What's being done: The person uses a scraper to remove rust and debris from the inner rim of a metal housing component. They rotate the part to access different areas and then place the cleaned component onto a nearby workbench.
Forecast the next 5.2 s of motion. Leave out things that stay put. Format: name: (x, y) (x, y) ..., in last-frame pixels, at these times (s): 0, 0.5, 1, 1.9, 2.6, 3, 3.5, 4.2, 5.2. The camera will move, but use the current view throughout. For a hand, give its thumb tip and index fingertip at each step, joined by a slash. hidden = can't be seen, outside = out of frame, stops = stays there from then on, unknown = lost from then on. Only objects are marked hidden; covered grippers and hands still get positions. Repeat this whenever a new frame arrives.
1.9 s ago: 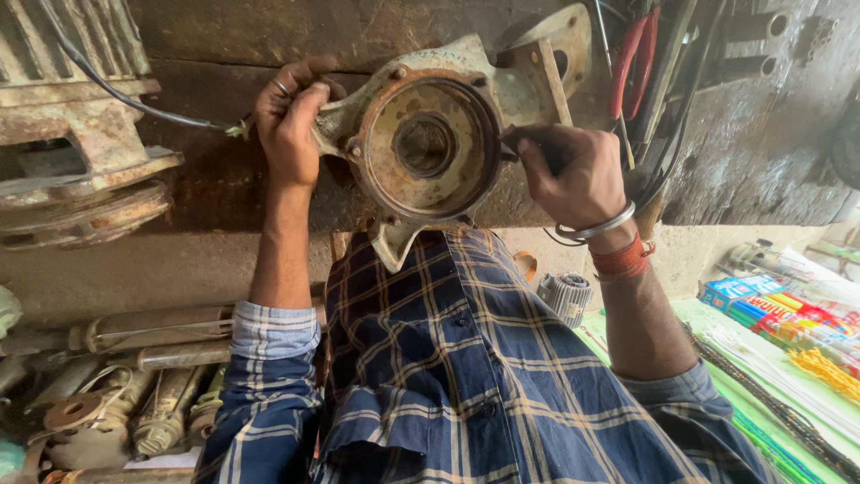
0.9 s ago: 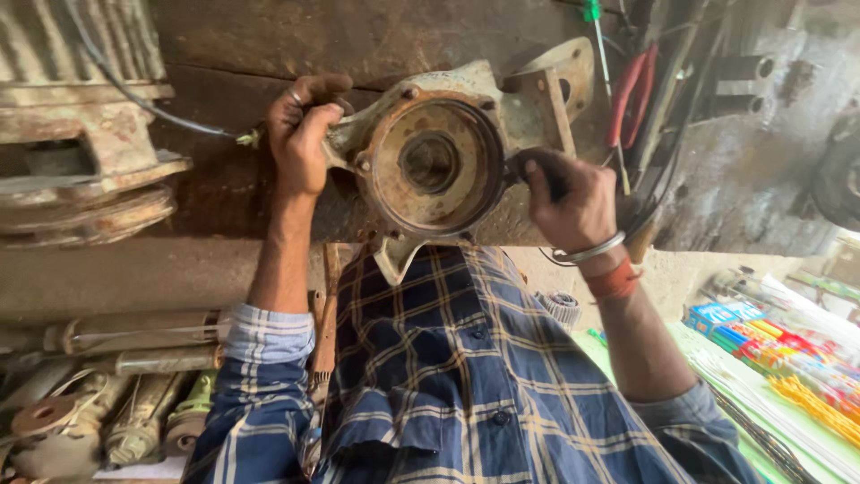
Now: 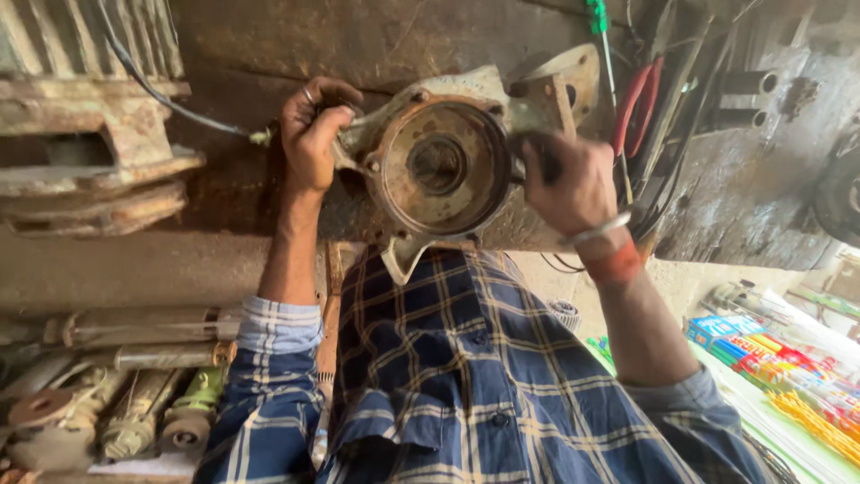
rusty metal pump housing: (441, 164) (440, 163) (438, 156) (443, 152) (444, 149) (445, 155) (444, 147) (453, 142) (469, 141)
dark flat metal scraper: (537, 153) (531, 153) (519, 152) (553, 128) (518, 124) (521, 129) (527, 123) (526, 92) (551, 137)
left hand: (339, 106)/(350, 96) (340, 106)/(349, 101) (366, 68)/(372, 67) (370, 56)/(360, 69) (379, 55)/(367, 69) (382, 55)/(372, 62) (389, 57)/(374, 61) (391, 54)/(375, 57) (425, 41)/(409, 37)
right hand: (521, 140)/(512, 130) (519, 127)/(512, 113) (512, 153)/(511, 136) (559, 132)/(542, 114) (514, 129)/(512, 120) (521, 129)/(514, 106) (538, 129)/(524, 127) (526, 113)/(520, 93) (540, 141)/(544, 135)

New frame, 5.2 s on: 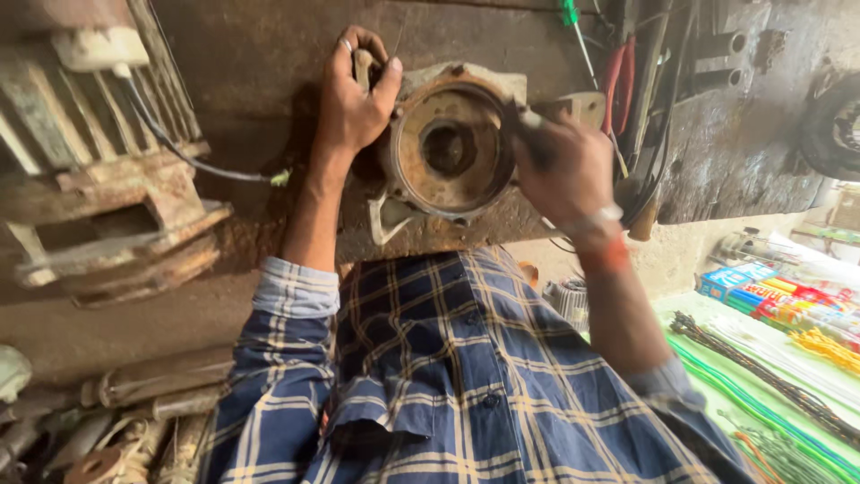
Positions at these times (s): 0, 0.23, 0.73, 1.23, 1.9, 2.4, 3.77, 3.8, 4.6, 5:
rusty metal pump housing: (450, 147) (451, 148) (447, 144) (445, 150) (438, 166) (442, 170) (436, 161) (435, 160) (425, 161) (421, 160)
dark flat metal scraper: (524, 132) (566, 152) (543, 110) (525, 106) (512, 136) (499, 134) (540, 155) (544, 156) (515, 162) (513, 164)
left hand: (395, 61)/(379, 59) (395, 66)/(381, 64) (389, 68)/(373, 64) (389, 70)/(372, 68) (406, 80)/(371, 32) (399, 169)/(372, 153) (392, 122)/(370, 112) (392, 119)/(369, 111) (389, 117)/(368, 98) (385, 116)/(367, 107)
right hand: (515, 137)/(518, 130) (557, 149)/(565, 134) (533, 132)/(538, 108) (534, 132)/(534, 112) (522, 141)/(507, 136) (533, 137)/(511, 136) (555, 166)/(532, 139) (562, 166)/(534, 142) (506, 161)/(502, 155) (501, 157)/(498, 153)

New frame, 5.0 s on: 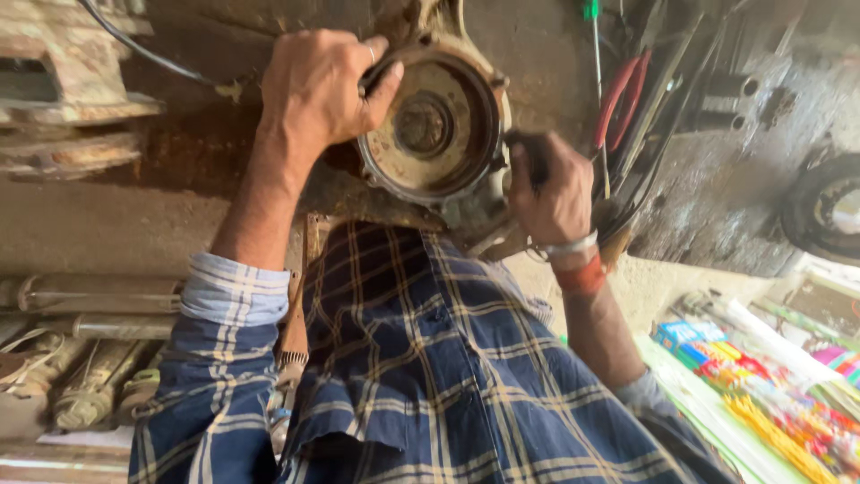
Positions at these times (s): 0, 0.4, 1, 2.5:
dark flat metal scraper: (527, 153) (530, 135) (521, 129) (526, 154)
right hand: (516, 142)/(514, 137) (519, 130)/(522, 126) (514, 129)/(509, 119) (507, 137)/(511, 131)

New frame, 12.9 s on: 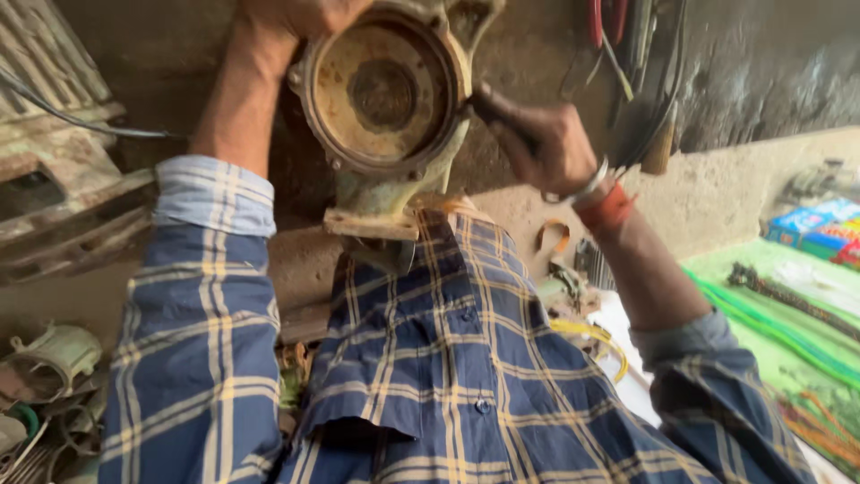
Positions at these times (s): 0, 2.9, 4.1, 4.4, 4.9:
dark flat metal scraper: (500, 113) (479, 81) (468, 87) (463, 92) (471, 78)
right hand: (500, 107)/(483, 73) (474, 102)/(468, 79) (451, 71)/(444, 52) (446, 58)/(439, 41) (450, 61)/(445, 50)

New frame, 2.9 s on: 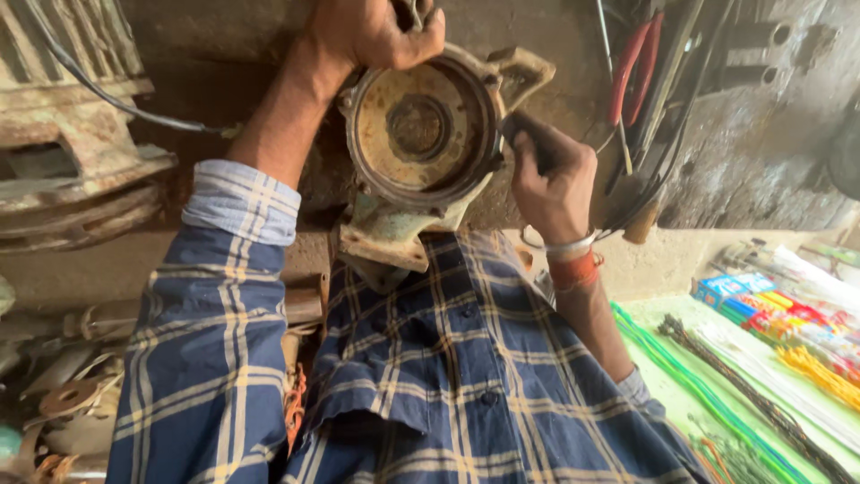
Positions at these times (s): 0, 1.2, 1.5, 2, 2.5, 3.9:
dark flat metal scraper: (527, 137) (518, 142) (515, 145) (522, 135) (520, 133) (593, 171)
left hand: (428, 24)/(417, 21) (429, 20)/(415, 5) (431, 19)/(411, 2) (429, 16)/(413, 5) (429, 25)/(413, 14) unknown
right hand: (519, 154)/(517, 133) (507, 126)/(503, 108) (507, 114)/(503, 98) (508, 117)/(504, 105) (512, 120)/(515, 104) (580, 179)/(596, 155)

